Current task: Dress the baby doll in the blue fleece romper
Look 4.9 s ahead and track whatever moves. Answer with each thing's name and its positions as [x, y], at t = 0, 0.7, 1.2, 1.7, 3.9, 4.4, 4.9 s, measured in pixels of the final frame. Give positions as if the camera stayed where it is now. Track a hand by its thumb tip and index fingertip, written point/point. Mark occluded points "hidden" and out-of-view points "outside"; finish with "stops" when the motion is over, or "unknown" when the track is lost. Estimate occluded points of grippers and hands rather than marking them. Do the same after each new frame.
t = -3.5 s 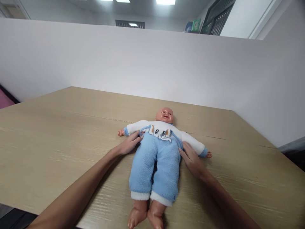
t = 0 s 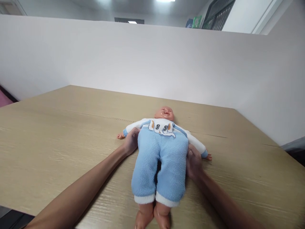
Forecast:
left hand: [142, 130]/[141, 133] [144, 128]/[146, 131] [142, 126]/[143, 127] [141, 127]/[143, 126] unknown
right hand: [184, 145]/[186, 151] [181, 138]/[181, 139] [168, 118]/[170, 117] [140, 124]/[137, 124] [161, 126]/[162, 123] stops

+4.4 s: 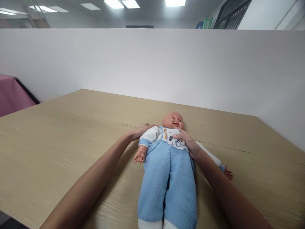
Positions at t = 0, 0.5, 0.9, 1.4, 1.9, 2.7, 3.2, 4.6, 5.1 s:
left hand: [158, 128]/[158, 133] [146, 140]/[148, 135] [146, 140]/[147, 135] [147, 139]/[146, 132] [153, 143]/[152, 144] [145, 142]/[148, 138] [188, 140]/[188, 137] [182, 131]/[180, 133] [181, 131]/[179, 132]
right hand: [172, 136]/[171, 131] [171, 136]/[171, 131] [173, 137]/[179, 137] [213, 168]/[217, 154] [213, 172]/[216, 158] [217, 168]/[219, 158] [208, 141]/[210, 133] unknown

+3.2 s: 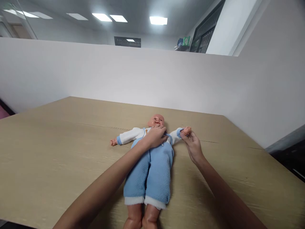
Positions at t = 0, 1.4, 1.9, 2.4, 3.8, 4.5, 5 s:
left hand: [168, 136]/[169, 134] [164, 129]/[162, 131] [163, 129]/[161, 131] [163, 133]/[164, 131] [136, 141]/[135, 145] [137, 140]/[137, 145] [138, 141]/[137, 142]

